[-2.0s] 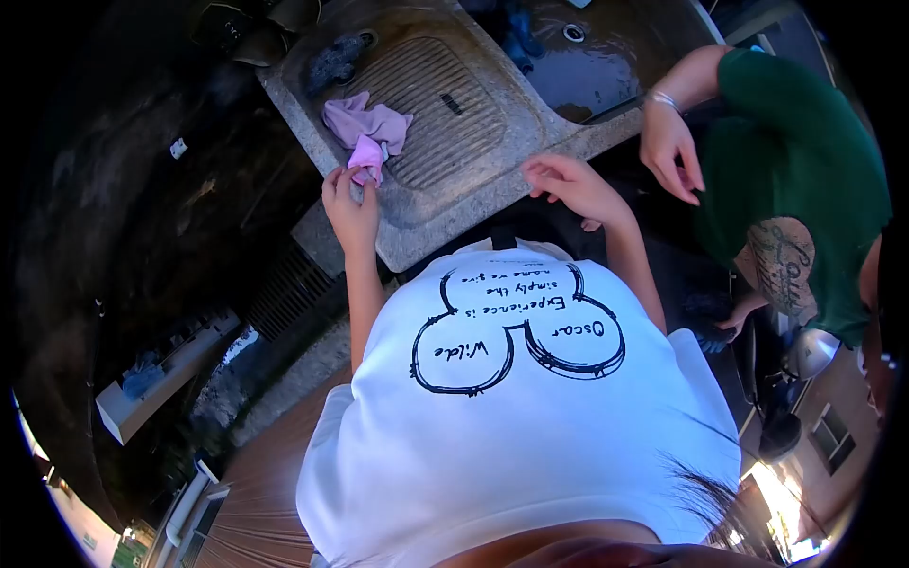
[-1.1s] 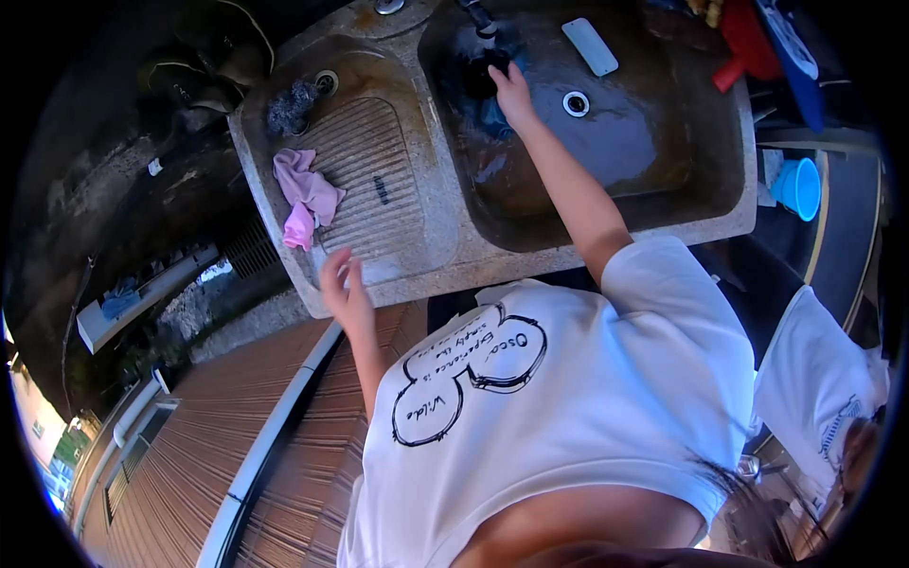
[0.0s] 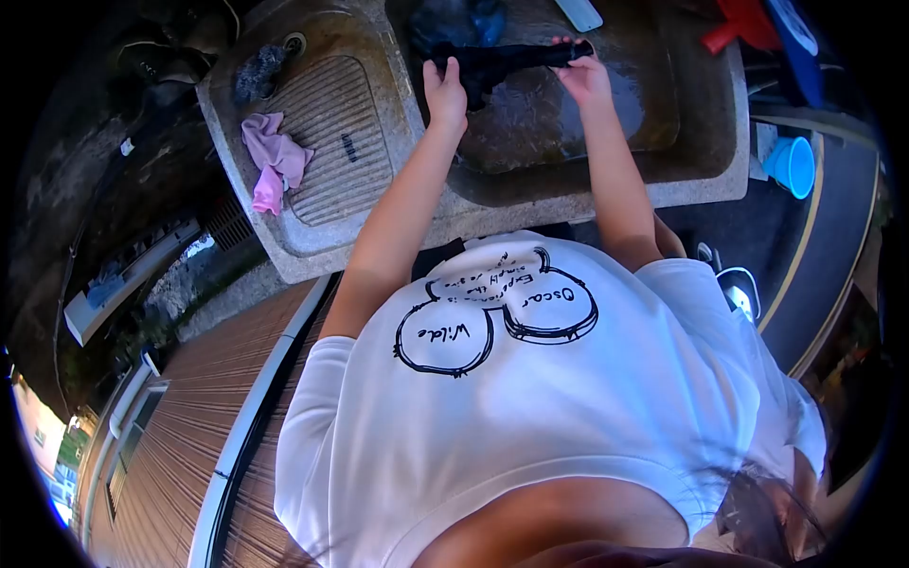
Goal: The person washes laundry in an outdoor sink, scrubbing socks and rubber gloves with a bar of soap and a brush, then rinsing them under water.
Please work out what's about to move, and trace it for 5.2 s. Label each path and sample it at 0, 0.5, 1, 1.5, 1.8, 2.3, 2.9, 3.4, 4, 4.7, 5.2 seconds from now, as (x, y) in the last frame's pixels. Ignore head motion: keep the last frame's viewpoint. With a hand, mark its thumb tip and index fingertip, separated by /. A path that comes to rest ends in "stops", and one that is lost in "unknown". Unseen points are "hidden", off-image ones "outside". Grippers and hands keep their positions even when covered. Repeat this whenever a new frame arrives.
black sock: (497, 61) (500, 55) (448, 31) (475, 39) (452, 38) (488, 30) (474, 25) (387, 67) (321, 106) (337, 153) (343, 169)
black sock: (504, 58) (507, 52) (451, 30) (495, 30) (538, 22) (510, 32) (484, 33) (398, 69) (327, 106) (337, 152) (347, 164)
light blue scrub brush: (578, 11) (578, 11) (578, 11) (578, 11) (578, 11) (578, 11) (578, 11) (578, 11) (566, 5) (348, 159) (306, 116)
left hand: (451, 55)/(450, 55) (450, 53)/(451, 61) (435, 25)/(415, 25) (462, 11)/(458, 2) outside (469, 27)/(474, 4) outside (305, 42)/(299, 35) (362, 144)/(347, 125) (379, 207)/(363, 185) (398, 214)/(379, 194)
right hand: (570, 63)/(572, 38) (567, 44)/(568, 32) (449, 7)/(431, 8) (506, 2)/outside (548, 3)/outside (513, 9)/(504, 10) (481, 10)/outside (417, 72)/(404, 39) (562, 22)/outside (363, 171)/(348, 140) (322, 118)/(303, 100)

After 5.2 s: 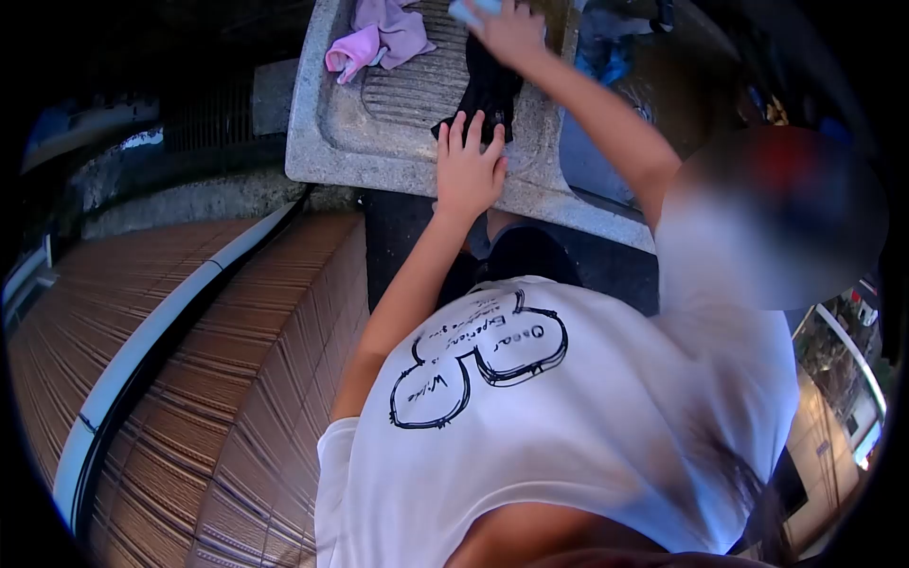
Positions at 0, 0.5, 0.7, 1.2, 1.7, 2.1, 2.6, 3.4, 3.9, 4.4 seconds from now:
black sock: (489, 78) (482, 80) (487, 68) (506, 45) (447, 93) (450, 93) (461, 72) (373, 108) stops
black sock: (493, 78) (485, 80) (491, 72) (507, 88) (507, 88) (507, 88) (507, 88) (507, 88) (502, 16) (520, 22)
light blue scrub brush: (476, 11) (471, 13) (539, 31) (678, 101) (602, 99) (497, 15) (423, 104) (668, 135) (688, 221) (698, 236)
left hand: (502, 158)/(500, 127) (501, 157)/(496, 127) (488, 150)/(491, 128) outside (432, 145)/(423, 137) (439, 149)/(431, 142) (436, 150)/(426, 143) (527, 68)/(518, 48) (551, 42)/(536, 22) (541, 45)/(529, 33)
right hand: (469, 27)/(466, 0) (479, 39)/(489, 30) outside (662, 84)/(669, 71) (559, 102)/(566, 68) (469, 12)/outside (430, 105)/(418, 73) (657, 120)/(678, 121) (691, 209)/(689, 206) (704, 223)/(695, 215)

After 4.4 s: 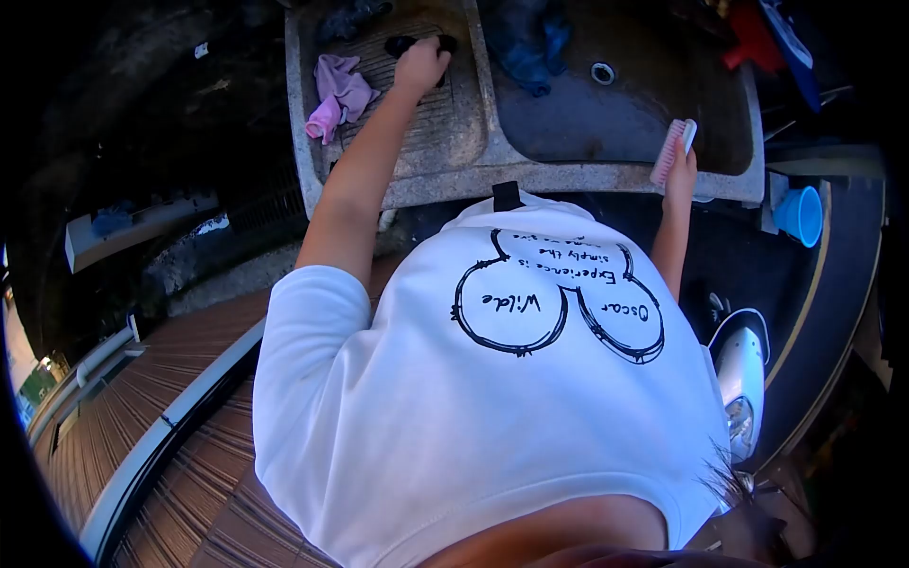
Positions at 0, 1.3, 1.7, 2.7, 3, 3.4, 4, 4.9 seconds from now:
black sock: (419, 45) (444, 98) (453, 114) (424, 106) (425, 106) (424, 101) (430, 94) (427, 109)
light blue scrub brush: (673, 151) (576, 72) (426, 87) (415, 42) (412, 30) (425, 22) (532, 25) (419, 36)
left hand: (447, 53)/(437, 49) (450, 146)/(446, 139) (464, 132)/(452, 131) (448, 168)/(444, 156) (447, 164)/(444, 153) (449, 163)/(445, 153) (451, 160)/(446, 150) (456, 171)/(455, 153)
right hand: (680, 136)/(678, 136) (565, 62)/(565, 66) (429, 88)/(407, 69) (414, 83)/(394, 68) (408, 47)/(393, 30) (405, 45)/(404, 29) (522, 37)/(532, 13) (420, 52)/(406, 32)

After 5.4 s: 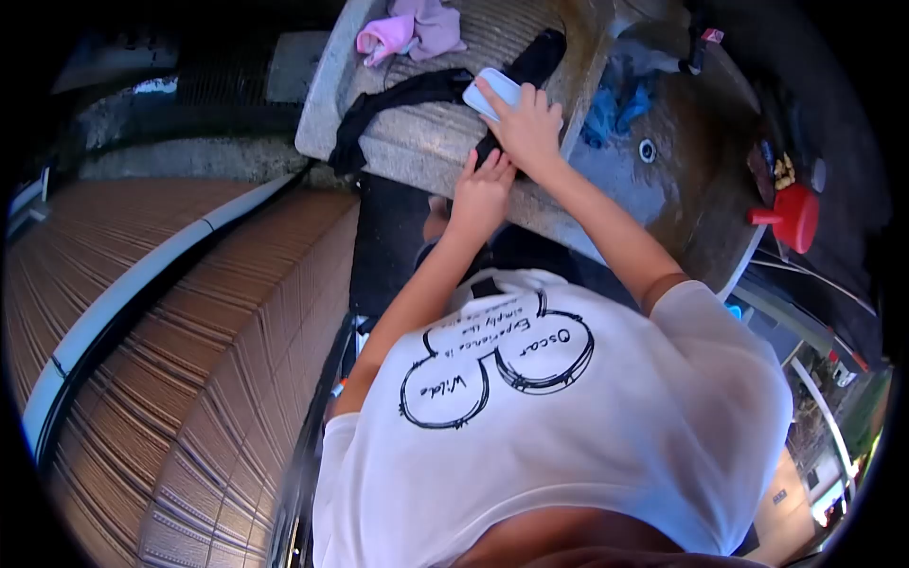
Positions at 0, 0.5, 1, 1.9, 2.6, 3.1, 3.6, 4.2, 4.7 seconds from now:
black sock: (389, 98) (389, 98) (389, 98) (389, 98) (389, 98) (389, 98) (395, 103) (656, 122) (619, 72)
black sock: (524, 72) (550, 48) (440, 122) (521, 101) (500, 106) (512, 95) (430, 111) (680, 149) (639, 78)
light blue scrub brush: (496, 95) (629, 79) (637, 133) (612, 161) (501, 79) outside (634, 138) (652, 208) (652, 208)
left hand: (505, 181)/(511, 167) (530, 18)/(524, 11) (392, 135)/(388, 124) (487, 139)/(463, 133) (480, 148)/(464, 131) (472, 149)/(456, 127) (367, 141)/(334, 133) (689, 143)/(680, 127) (638, 59)/(639, 59)
right hand: (492, 101)/(487, 70) (630, 74)/(643, 57) (651, 127)/(651, 114) (615, 156)/(610, 160) (499, 79)/(503, 49) outside (632, 130)/(647, 119) (671, 156)/(647, 151) (664, 55)/(643, 47)

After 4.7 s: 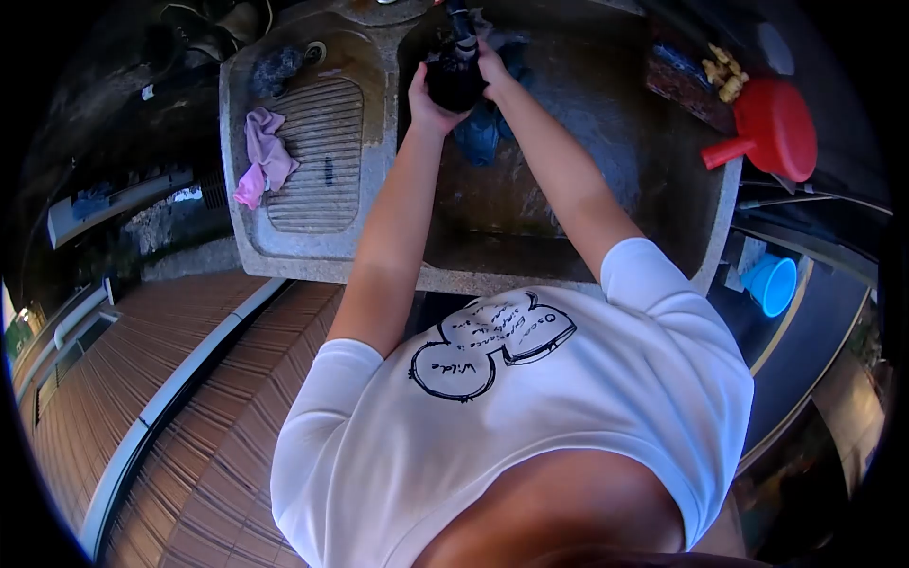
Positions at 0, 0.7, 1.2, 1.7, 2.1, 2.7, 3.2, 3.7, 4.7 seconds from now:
black sock: (453, 81) (446, 59) (470, 111) (457, 154) (267, 236) (258, 235) stops
black sock: (457, 81) (447, 60) (471, 111) (462, 150) (273, 237) (261, 236) stops
light blue scrub brush: (598, 192) (598, 192) (598, 192) (598, 192) (598, 192) (598, 192) (596, 191) (489, 54) (327, 133)
blue rubber glove: (480, 133) (480, 133) (480, 133) (480, 133) (480, 133) (461, 110) (421, 139) (342, 167) (313, 206)
left hand: (427, 70)/(443, 62) (423, 38)/(450, 32) (458, 112)/(471, 101) (440, 151)/(456, 135) (238, 228)/(240, 232) (373, 139)/(409, 155) (413, 113)/(420, 110) (336, 183)/(323, 181) (348, 239)/(336, 216)
right hand: (475, 34)/(448, 44) (429, 29)/(453, 44) (467, 107)/(472, 103) (441, 154)/(455, 150) (477, 145)/(511, 149) (455, 112)/(464, 92) (566, 213)/(615, 193) (481, 61)/(468, 55) (315, 173)/(300, 153)

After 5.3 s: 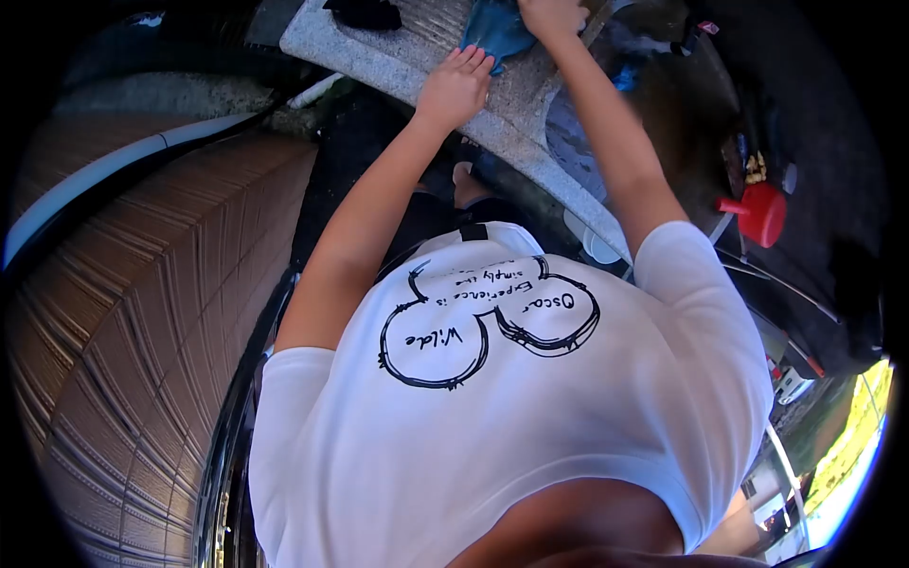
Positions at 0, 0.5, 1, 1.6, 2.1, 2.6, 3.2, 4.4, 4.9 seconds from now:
light blue scrub brush: outside (485, 10) hidden hidden (550, 14) outside hidden hidden hidden
blue rubber glove: (500, 28) (516, 5) (508, 36) (503, 27) (499, 17) (492, 36) (495, 43) stops
left hand: (487, 76)/(491, 56) (483, 79)/(487, 65) (486, 78)/(486, 69) (482, 75)/(484, 69) (491, 72)/(498, 57) (491, 79)/(497, 64) (490, 85)/(493, 76) (494, 92)/(483, 94) (493, 95)/(483, 96)
right hand: outside (483, 7)/outside (495, 8)/outside outside (532, 26)/(547, 3) (484, 23)/outside (501, 8)/outside outside outside

